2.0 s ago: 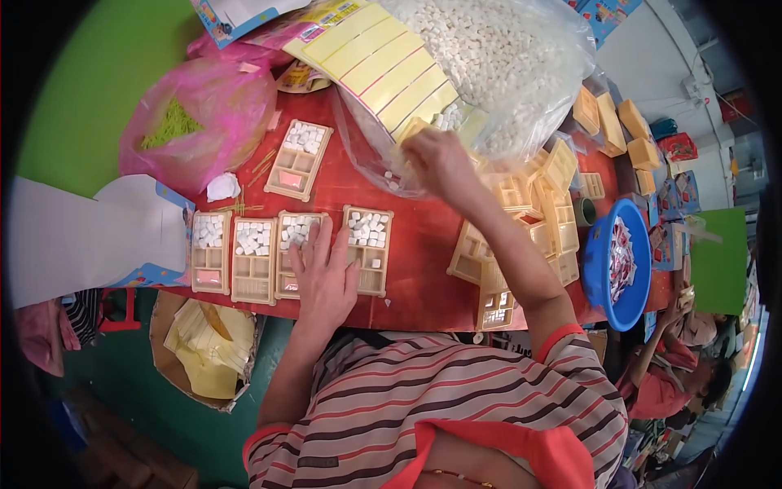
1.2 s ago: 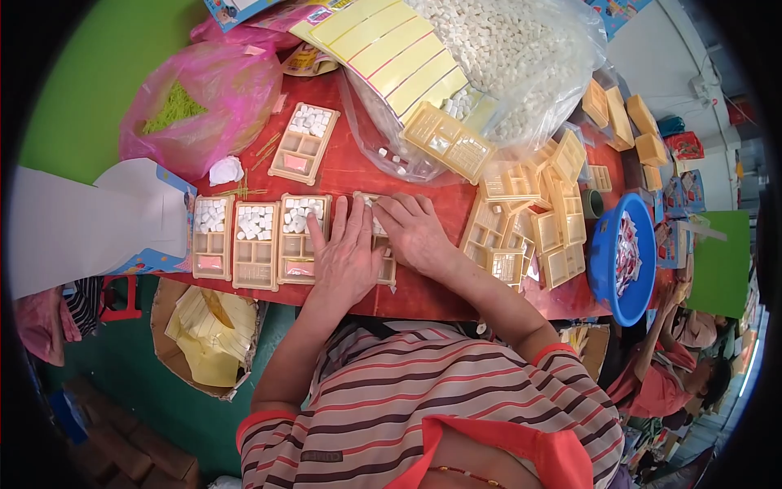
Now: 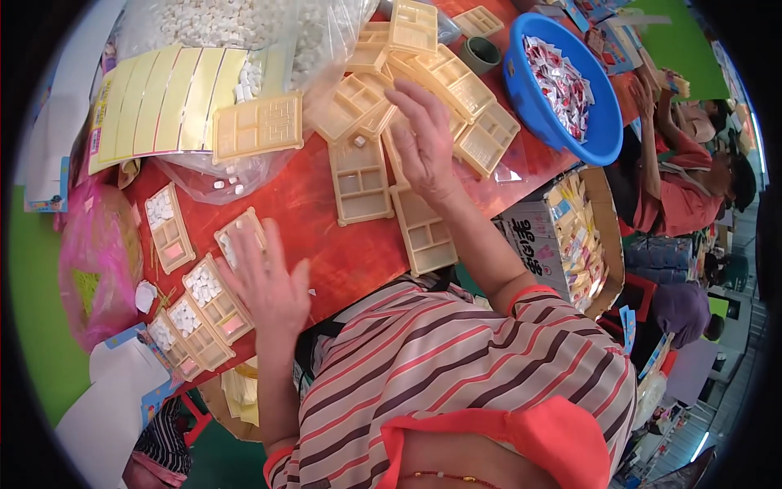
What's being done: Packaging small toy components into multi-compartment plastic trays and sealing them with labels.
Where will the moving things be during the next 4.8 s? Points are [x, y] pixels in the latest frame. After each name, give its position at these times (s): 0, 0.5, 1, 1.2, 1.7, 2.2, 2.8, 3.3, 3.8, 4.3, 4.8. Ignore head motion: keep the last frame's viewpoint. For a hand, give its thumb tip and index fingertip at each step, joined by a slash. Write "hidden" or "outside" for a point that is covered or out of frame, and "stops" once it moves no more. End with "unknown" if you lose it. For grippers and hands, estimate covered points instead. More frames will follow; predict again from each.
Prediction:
beige plastic compartment tray: [425, 229] [428, 243] [428, 252] [426, 252] [413, 237] [334, 248] [220, 144] [209, 82] [235, 54] [231, 96] [257, 219]
beige tray with white pieces: [246, 248] [246, 248] [246, 248] [252, 262] [244, 277] stops
left hand: [302, 260]/[266, 220] [404, 275]/[416, 243] [359, 257]/[343, 219] [299, 251]/[264, 219] [254, 241]/[221, 213] [190, 220]/[166, 197] [211, 157]/[201, 121] [200, 87]/[200, 64] [228, 53]/[224, 38] [220, 101]/[216, 74] [248, 230]/[230, 188]
right hand: [394, 127]/[390, 96] [444, 215]/[441, 198] [444, 210]/[438, 205] [443, 210]/[439, 205] [437, 186]/[432, 181] [345, 189]/[337, 184] [203, 92]/[201, 87] [237, 37]/[223, 30] [230, 38]/[211, 37] [242, 42]/[229, 35] [262, 170]/[246, 153]

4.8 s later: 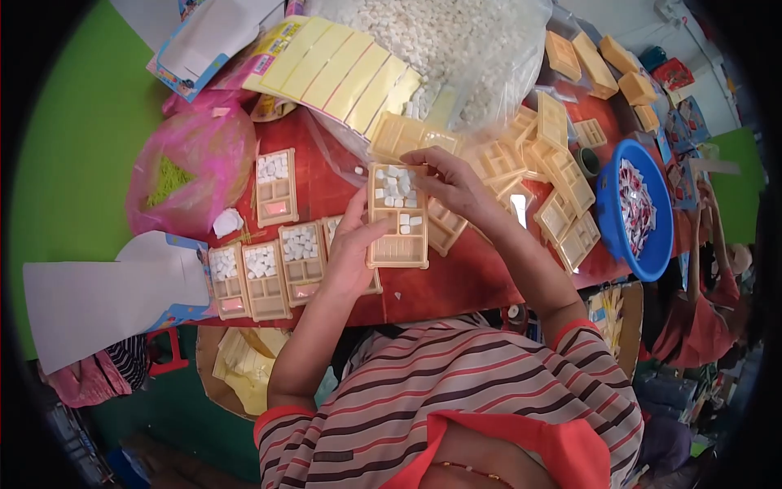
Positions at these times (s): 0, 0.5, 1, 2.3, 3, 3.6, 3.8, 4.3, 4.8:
beige plastic compartment tray: [397, 216] [414, 288] [415, 284] stops
left hand: [390, 220]/[381, 180] [386, 295]/[379, 262] [397, 309]/[401, 289] [393, 280]/[386, 248] [401, 275]/[390, 243] [422, 298]/[402, 255] [422, 295]/[403, 251] [376, 259]/[347, 219] [367, 266]/[350, 231]
right hand: [416, 181]/[405, 161] [430, 255]/[418, 239] [440, 286]/[436, 275] [431, 275]/[428, 267] [426, 278]/[417, 261] [410, 305]/[413, 251] unknown

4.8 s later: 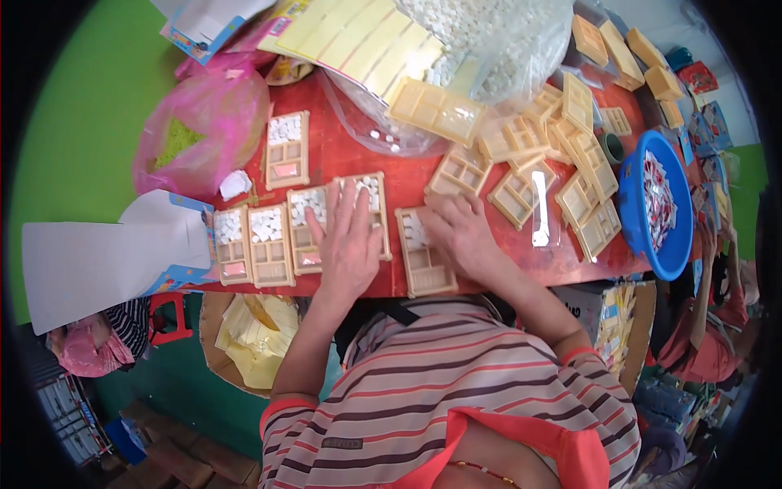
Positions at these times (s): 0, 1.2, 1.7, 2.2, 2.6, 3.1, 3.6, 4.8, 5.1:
beige plastic compartment tray: [425, 251] [406, 215] [328, 172] [333, 148] [330, 151] [317, 145] stops
beige plastic compartment tray: [459, 174] [459, 174] [459, 174] [459, 174] [459, 174] [453, 184] [460, 210] [419, 67] [436, 56]
left hand: [377, 233]/[361, 194] [348, 217]/[336, 184] [301, 174]/[303, 148] [298, 165]/[304, 137] [295, 169]/[304, 145] [328, 190]/[331, 161] [431, 217]/[423, 172] [403, 69]/[410, 53] [422, 51]/[429, 40]
right hand: [435, 236]/[421, 211] [427, 167]/[430, 163] [340, 126]/[344, 124] [347, 108]/[346, 107] [344, 115]/[343, 111] [417, 158]/[422, 153] [449, 256]/[448, 248] [439, 39]/[428, 22] [444, 16]/[438, 14]

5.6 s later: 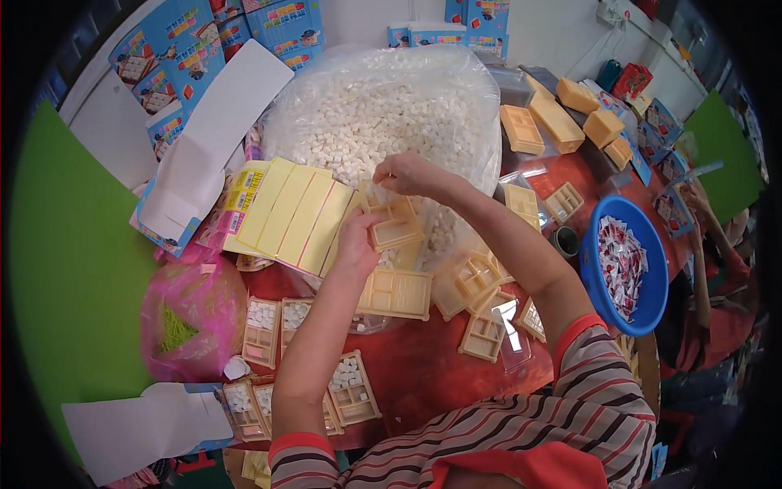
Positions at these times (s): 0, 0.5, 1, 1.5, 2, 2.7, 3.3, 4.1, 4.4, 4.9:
beige plastic compartment tray: [391, 216] [385, 267] [383, 276] [398, 257] [421, 372] [416, 385] [404, 392] stops
left hand: [380, 212]/[380, 196] [369, 272]/[372, 245] [371, 282]/[374, 255] [391, 256]/[390, 233] [409, 376]/[409, 352] [409, 418]/[395, 387] [423, 380]/[413, 346] [395, 380]/[392, 359] [377, 372]/[375, 358] [368, 346]/[365, 343]
right hand: [382, 185]/[373, 179] [392, 201]/[384, 195] [393, 181]/[389, 178] [393, 228]/[381, 220] [421, 350]/[407, 344] [437, 374]/[426, 363] [436, 372]/[425, 353] [376, 313]/[374, 308] [398, 209]/[395, 206] [402, 201]/[401, 199]

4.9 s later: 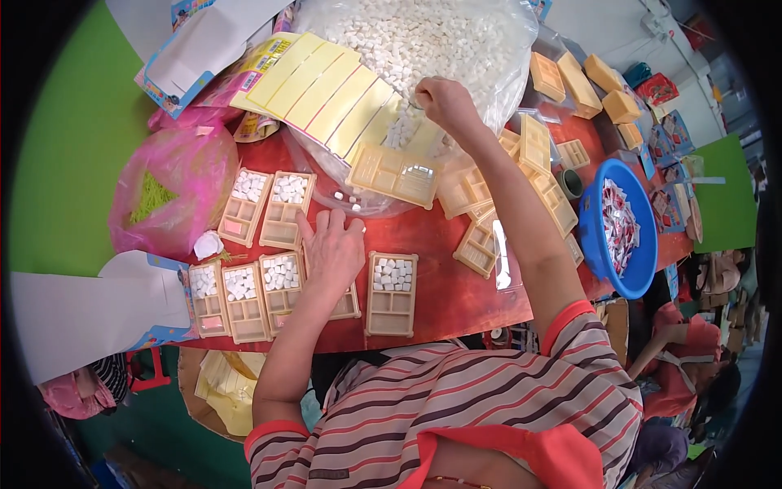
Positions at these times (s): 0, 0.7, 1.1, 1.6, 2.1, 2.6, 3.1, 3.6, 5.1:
beige plastic compartment tray: [393, 175] [393, 175] [393, 175] [393, 175] [393, 175] [393, 175] [390, 156] [399, 146] [399, 115]
left hand: [357, 235]/[354, 230] [370, 280]/[370, 261] [379, 293]/[377, 262] [383, 300]/[376, 267] [371, 295]/[357, 259] [343, 195]/[339, 174] [347, 182]/[341, 163] [378, 159]/[379, 142] [384, 113]/[387, 111]
right hand: [422, 97]/[421, 96] [400, 270]/[394, 260] [407, 273]/[399, 252] [392, 315]/[390, 262] [380, 319]/[373, 264] [380, 299]/[371, 254] [412, 179]/[399, 150] [409, 142]/[397, 129] [405, 94]/[395, 88]

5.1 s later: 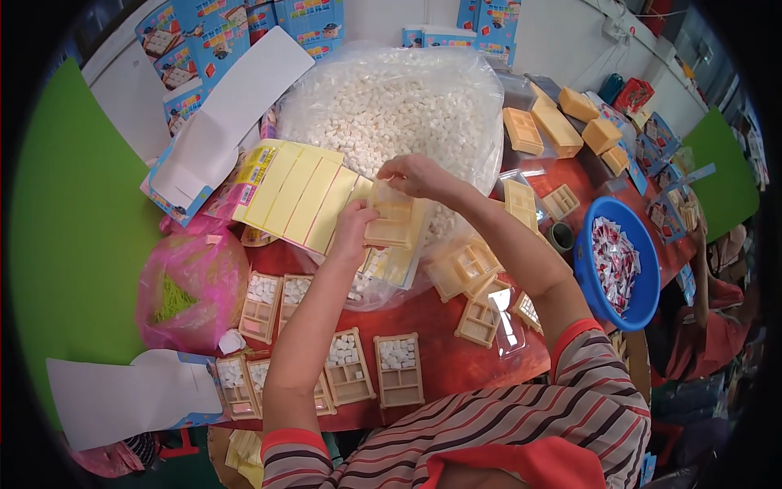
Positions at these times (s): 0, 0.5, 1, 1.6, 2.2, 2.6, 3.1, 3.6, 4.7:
beige plastic compartment tray: [389, 214] [381, 255] [397, 272] [459, 370] [446, 376] [447, 373] [442, 372] [432, 368] [432, 368]
beige plastic compartment tray: [481, 317] [481, 317] [481, 317] [481, 317] [481, 317] [481, 317] [481, 317] [481, 317] [451, 329]
left hand: [376, 210]/[379, 205] [366, 258]/[368, 249] [383, 274]/[383, 262] [437, 374]/[441, 358] [420, 407]/[417, 382] [419, 407]/[420, 376] [420, 379]/[410, 337] [413, 373]/[395, 334] [425, 341]/[421, 317]
right hand: [392, 186]/[383, 181] [406, 178]/[402, 178] [406, 237]/[400, 232] [474, 340]/[460, 329] [449, 346]/[440, 337] [443, 381]/[448, 338] [426, 399]/[431, 347] unknown

